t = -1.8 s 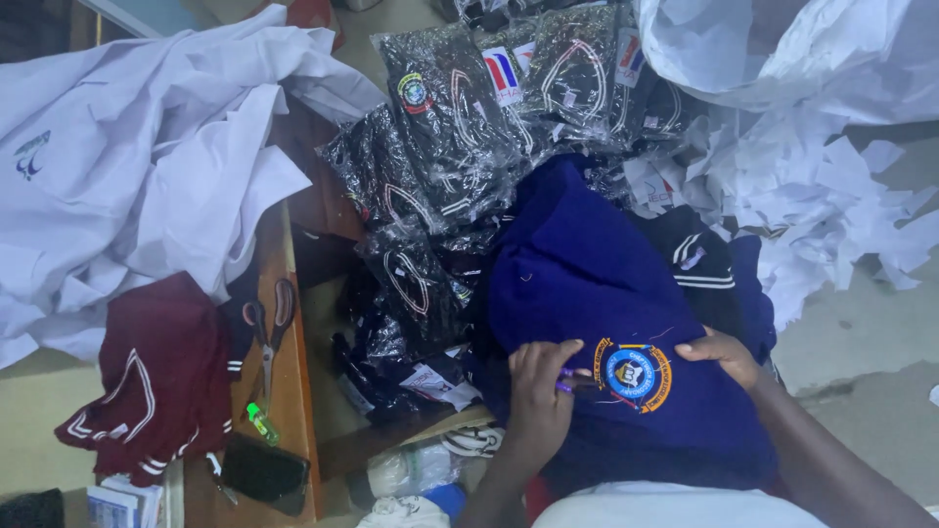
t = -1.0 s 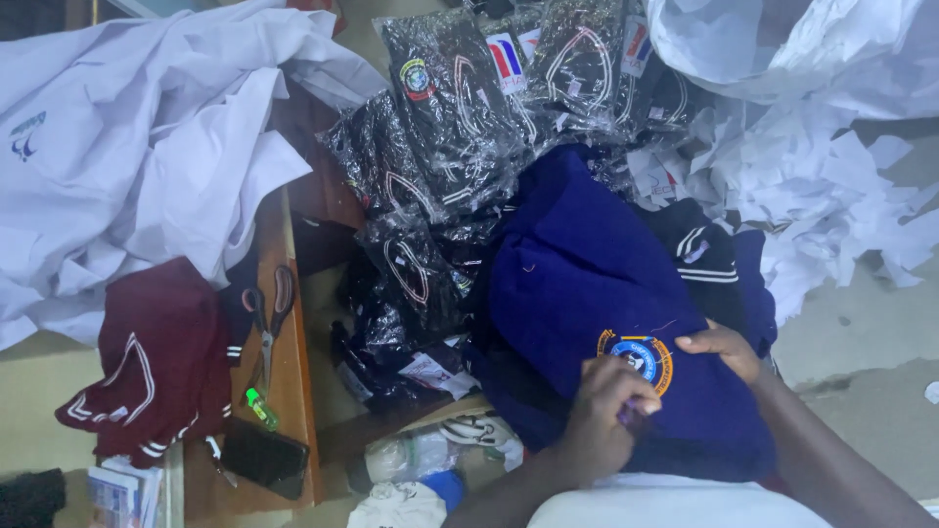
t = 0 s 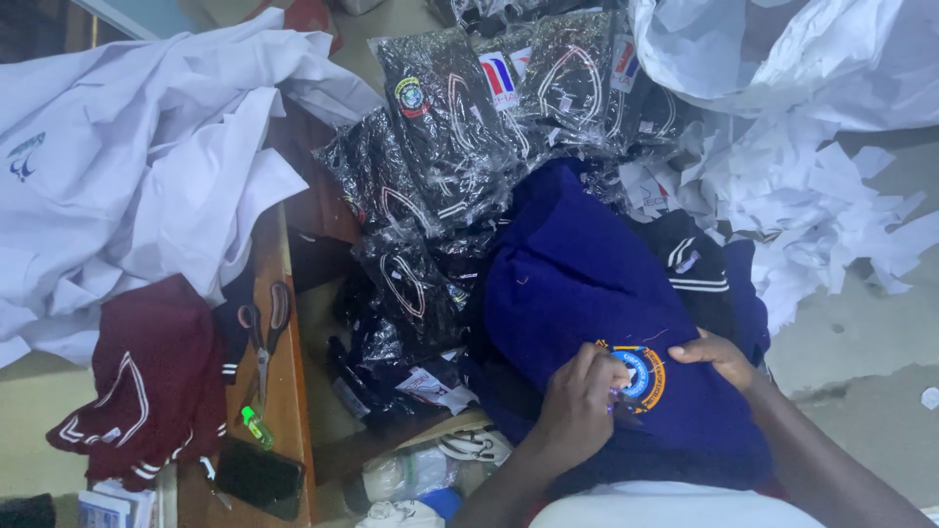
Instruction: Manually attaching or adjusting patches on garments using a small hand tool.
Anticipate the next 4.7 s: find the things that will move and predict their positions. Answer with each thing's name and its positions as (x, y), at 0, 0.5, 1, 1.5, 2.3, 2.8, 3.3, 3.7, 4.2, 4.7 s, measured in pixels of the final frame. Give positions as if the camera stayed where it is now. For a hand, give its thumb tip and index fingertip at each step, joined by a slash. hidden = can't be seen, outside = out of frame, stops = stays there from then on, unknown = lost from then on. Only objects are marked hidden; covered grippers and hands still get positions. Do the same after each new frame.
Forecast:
purple thread snips: (619, 400) (581, 390) (582, 376) (602, 376) (602, 363) (604, 359) (601, 353) (604, 361) (607, 354) (587, 350)
left hand: (612, 391)/(617, 383) (595, 388)/(588, 336) (589, 386)/(589, 344) (598, 386)/(607, 361) (594, 366)/(608, 351) (600, 370)/(613, 355) (603, 371)/(612, 355) (602, 363)/(612, 355) (610, 362)/(620, 351) (588, 355)/(589, 333)
right hand: (672, 354)/(644, 335) (678, 376)/(659, 346) (677, 352)/(645, 335) (677, 350)/(648, 334) (673, 352)/(630, 316) (676, 349)/(644, 318) (672, 351)/(638, 315) (673, 352)/(639, 319) (672, 352)/(643, 320) (681, 467)/(633, 399)

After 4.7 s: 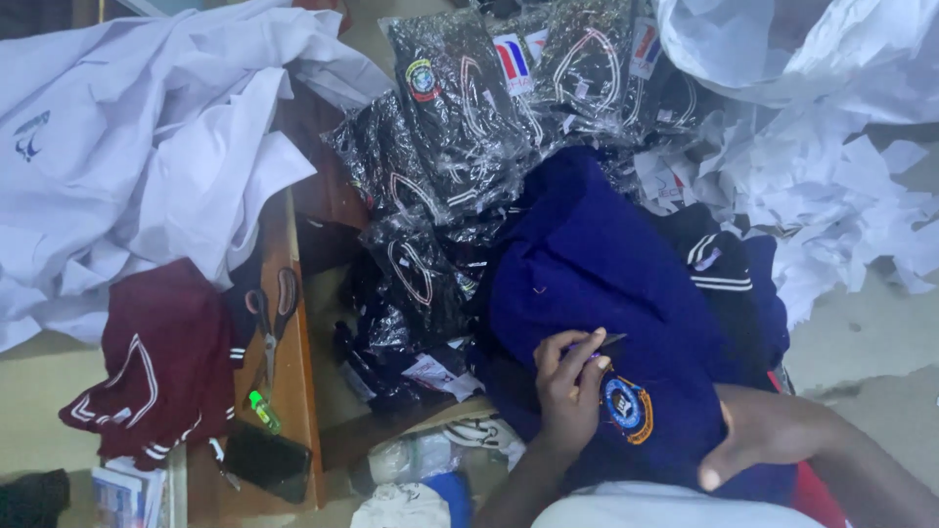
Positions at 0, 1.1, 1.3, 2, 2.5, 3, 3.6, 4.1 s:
purple thread snips: (600, 348) (611, 403) (613, 405) (606, 397) (608, 396) (610, 396) (597, 396) (603, 407)
left hand: (601, 352)/(603, 330) (611, 409)/(614, 386) (613, 407)/(615, 386) (610, 398)/(612, 382) (612, 399)/(615, 385) (614, 398)/(620, 383) (598, 408)/(596, 383) (602, 418)/(595, 393)
right hand: (694, 471)/(645, 398) (704, 389)/(688, 366) (701, 391)/(689, 362) (697, 395)/(687, 364) (694, 396)/(684, 365) (703, 396)/(688, 369) (708, 391)/(692, 366) (705, 367)/(687, 356)

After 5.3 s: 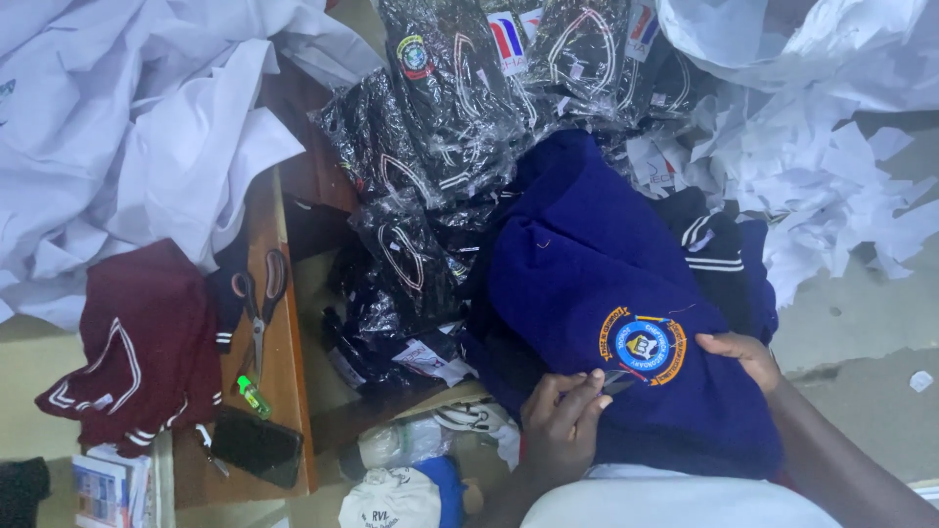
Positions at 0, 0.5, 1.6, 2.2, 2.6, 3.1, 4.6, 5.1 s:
purple thread snips: (606, 386) (607, 384) (622, 386) (606, 382) (586, 374) (593, 425) (536, 367) (591, 373)
left hand: (603, 396)/(600, 375) (596, 392)/(604, 374) (613, 397)/(619, 379) (603, 396)/(596, 372) (588, 383)/(579, 359) (631, 448)/(638, 458) (565, 371)/(556, 334) (591, 380)/(584, 341)
right hand: (700, 339)/(681, 341) (699, 339)/(665, 348) (697, 336)/(663, 346) (703, 345)/(682, 345) (706, 347)/(680, 343) (707, 343)/(669, 349) (681, 333)/(651, 304) (705, 323)/(679, 333)

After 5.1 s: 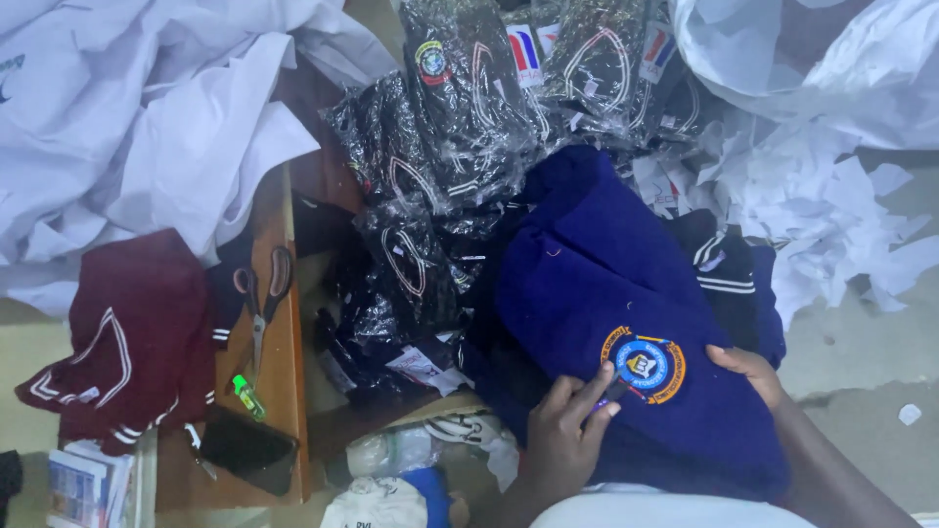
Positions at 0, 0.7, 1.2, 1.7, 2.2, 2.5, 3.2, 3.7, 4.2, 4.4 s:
purple thread snips: (607, 396) (567, 377) (567, 375) (589, 371) (589, 368) (591, 367) (596, 385) stops
left hand: (607, 404)/(602, 363) (574, 381)/(571, 345) (585, 380)/(572, 344) (600, 383)/(590, 353) (598, 378)/(592, 350) (599, 380)/(594, 349) (603, 396)/(597, 366) stops
right hand: (711, 350)/(684, 359) (682, 385)/(653, 339) (650, 382)/(623, 354) (686, 380)/(656, 373) (687, 378)/(661, 373) (687, 376)/(653, 374) (682, 373)/(652, 368) (678, 370)/(645, 363) (681, 369)/(655, 370) (678, 370)/(652, 372)

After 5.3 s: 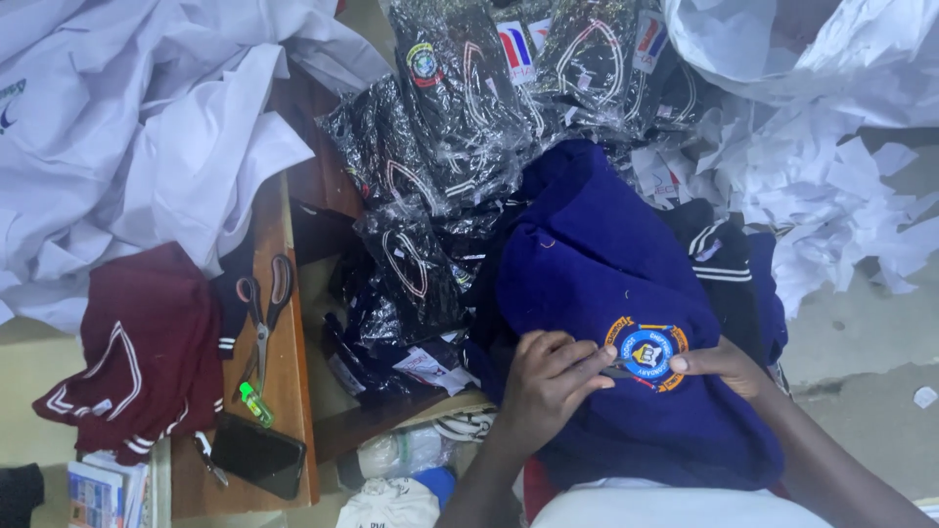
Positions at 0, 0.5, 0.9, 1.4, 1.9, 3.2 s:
purple thread snips: (606, 370) (600, 349) (600, 349) (601, 346) (601, 347) (610, 344)
left hand: (611, 379)/(614, 354) (601, 360)/(615, 342) (605, 366)/(616, 346) (605, 362)/(616, 341) (605, 361)/(618, 341) (610, 352)/(619, 343)

